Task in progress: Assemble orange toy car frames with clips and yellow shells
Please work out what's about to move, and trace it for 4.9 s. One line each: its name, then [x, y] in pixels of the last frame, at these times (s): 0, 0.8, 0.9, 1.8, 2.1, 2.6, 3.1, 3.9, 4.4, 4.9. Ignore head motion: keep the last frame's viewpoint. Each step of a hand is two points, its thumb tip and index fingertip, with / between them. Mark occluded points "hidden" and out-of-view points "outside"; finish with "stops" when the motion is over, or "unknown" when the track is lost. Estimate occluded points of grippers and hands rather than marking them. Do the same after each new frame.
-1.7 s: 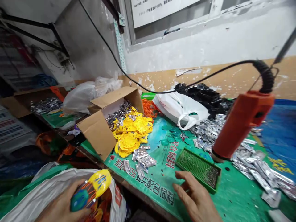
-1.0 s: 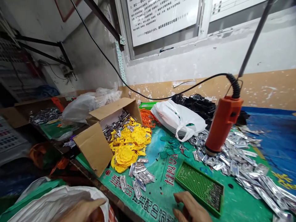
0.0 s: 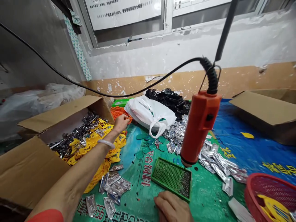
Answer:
orange toy car frame: [127, 119] [145, 192] [146, 188] [139, 202] [140, 195] [144, 196] [146, 195] [149, 199] stops
teal plastic piece: hidden hidden hidden [142, 197] [147, 189] [152, 193] [156, 199] [160, 203] stops
left hand: [132, 120]/[130, 118] [147, 218]/[148, 203] [151, 216]/[149, 194] [136, 185]/[141, 179] [146, 193]/[145, 184] [147, 192]/[148, 192] [149, 195]/[152, 197] [151, 197]/[155, 191] [151, 199]/[154, 188] [150, 201]/[151, 195]

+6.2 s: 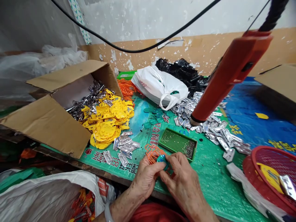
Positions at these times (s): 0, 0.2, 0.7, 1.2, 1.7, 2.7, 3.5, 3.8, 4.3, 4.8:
orange toy car frame: [156, 157] [155, 157] [155, 159] [163, 173] [162, 169] stops
teal plastic piece: [162, 161] [162, 162] [160, 162] [163, 167] [162, 164] [164, 163] stops
orange electric screwdriver: [229, 77] [229, 77] [229, 77] [229, 77] [201, 99] [197, 108] [196, 109] [203, 106] [215, 135] [213, 134]
left hand: [166, 165]/[166, 156] [165, 166]/[167, 159] [164, 165]/[164, 160] [166, 170]/[166, 164] [164, 166]/[164, 159] stops
right hand: [163, 167]/[163, 162] [163, 169]/[162, 163] [160, 171]/[163, 160] [216, 117]/[246, 95] [179, 101]/[188, 96] [176, 112]/[181, 111] [174, 113]/[180, 112] [178, 111]/[183, 111] [186, 137]/[198, 114] [181, 140]/[190, 117]

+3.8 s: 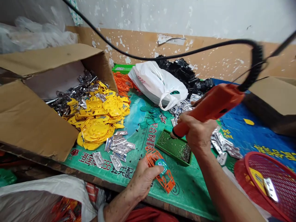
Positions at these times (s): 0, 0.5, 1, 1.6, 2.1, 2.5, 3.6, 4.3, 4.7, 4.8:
orange toy car frame: [161, 171] [161, 171] [161, 172] [160, 174] [163, 172] [163, 170] [159, 163] stops
teal plastic piece: [161, 166] [162, 166] [162, 166] [160, 168] [166, 168] [164, 165] [157, 158] stops
orange electric screwdriver: [208, 110] [227, 149] [223, 146] [230, 147] [267, 118] [209, 117] [249, 125] [243, 141] [241, 140] [241, 140]
left hand: [164, 168]/[163, 162] [165, 168]/[164, 162] [164, 169]/[164, 163] [168, 171]/[165, 166] [169, 173]/[169, 165] [168, 170]/[168, 167] [159, 160]/[156, 151] [160, 161]/[158, 152] stops
right hand: [181, 114]/[187, 114] [200, 146]/[213, 121] [192, 149]/[201, 122] [182, 155]/[187, 134] [202, 124]/[213, 112] [181, 122]/[187, 122] [199, 129]/[210, 112] [203, 143]/[212, 118] [200, 144]/[210, 118] [199, 145]/[209, 118]

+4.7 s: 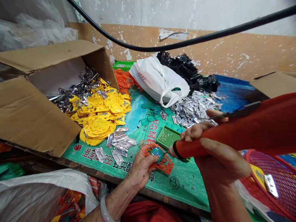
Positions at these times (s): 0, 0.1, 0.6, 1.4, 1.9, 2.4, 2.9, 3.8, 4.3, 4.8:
orange electric screwdriver: [240, 131] [241, 131] [243, 135] [247, 113] [208, 115] [205, 115] [231, 110] [224, 137] [222, 135] [227, 137]
left hand: [161, 156]/[160, 148] [160, 156]/[160, 149] [161, 157]/[160, 153] [164, 157]/[162, 151] [163, 154]/[161, 150] [161, 153]/[159, 149] [159, 151]/[159, 149] [158, 150]/[159, 151] [159, 151]/[160, 149] [160, 152]/[160, 152]
right hand: [200, 138]/[210, 113] [199, 139]/[210, 113] [195, 144]/[207, 122] [195, 123]/[208, 111] [178, 119]/[185, 119] [175, 121]/[181, 121] [193, 120]/[203, 110] [198, 143]/[206, 118] [189, 144]/[198, 119] [181, 147]/[189, 123]

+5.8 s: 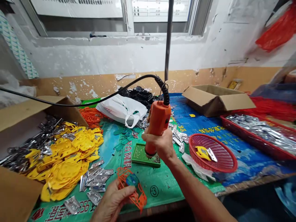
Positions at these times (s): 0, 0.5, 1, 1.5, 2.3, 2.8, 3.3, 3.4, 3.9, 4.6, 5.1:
orange toy car frame: [132, 187] [128, 186] [127, 183] [120, 177] [126, 177] [125, 176] [127, 168] [127, 167] [133, 167] [138, 169] [142, 172]
teal plastic piece: [132, 180] [134, 183] [133, 180] [125, 172] [128, 171] [130, 170] hidden hidden hidden hidden hidden
orange electric screwdriver: [157, 126] [150, 108] stops
silver clip: hidden hidden hidden [133, 138] [132, 176] [133, 177] [136, 180] [137, 180] [138, 174] [141, 183] [145, 186]
left hand: [136, 185]/[136, 179] [135, 190]/[132, 175] [131, 182]/[128, 169] [124, 174]/[122, 167] [130, 174]/[130, 167] [126, 172]/[127, 168] [130, 174]/[130, 167] [131, 175]/[131, 167] [134, 176]/[135, 171] [135, 190]/[143, 175] [137, 194]/[147, 180]
right hand: [142, 136]/[148, 134] [154, 135]/[154, 127] unknown

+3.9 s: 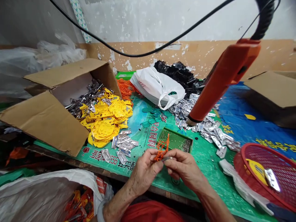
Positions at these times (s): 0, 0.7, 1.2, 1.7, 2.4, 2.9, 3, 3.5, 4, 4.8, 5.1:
orange toy car frame: [162, 150] [169, 155] [172, 160] [172, 160] [171, 159] [170, 159] [170, 160] [167, 165] [166, 181] [156, 166] [156, 165]
orange electric screwdriver: [222, 82] [222, 82] [222, 82] [222, 82] [222, 82] [222, 82] [222, 82] [222, 82] [222, 82] [201, 75] [187, 98]
silver clip: [166, 159] [170, 171] [174, 175] [176, 177] [168, 170] [170, 172] [171, 172] [169, 179] [170, 181] [157, 157] [158, 156]
left hand: [162, 160]/[163, 154] [160, 171]/[174, 163] [163, 178]/[177, 171] [166, 178]/[176, 174] [158, 170]/[163, 171] [161, 170]/[167, 174] [162, 170]/[167, 174] [163, 177]/[166, 181] [168, 186]/[165, 195] [159, 161]/[161, 166] [160, 161]/[160, 167]
right hand: [165, 160]/[164, 162] [178, 174]/[172, 167] [180, 178]/[175, 173] [182, 177]/[177, 170] [182, 176]/[175, 170] [180, 176]/[175, 170] [180, 176]/[175, 170] [175, 180]/[172, 181] [170, 179]/[172, 184] [180, 97]/[184, 85] [171, 110]/[175, 111]

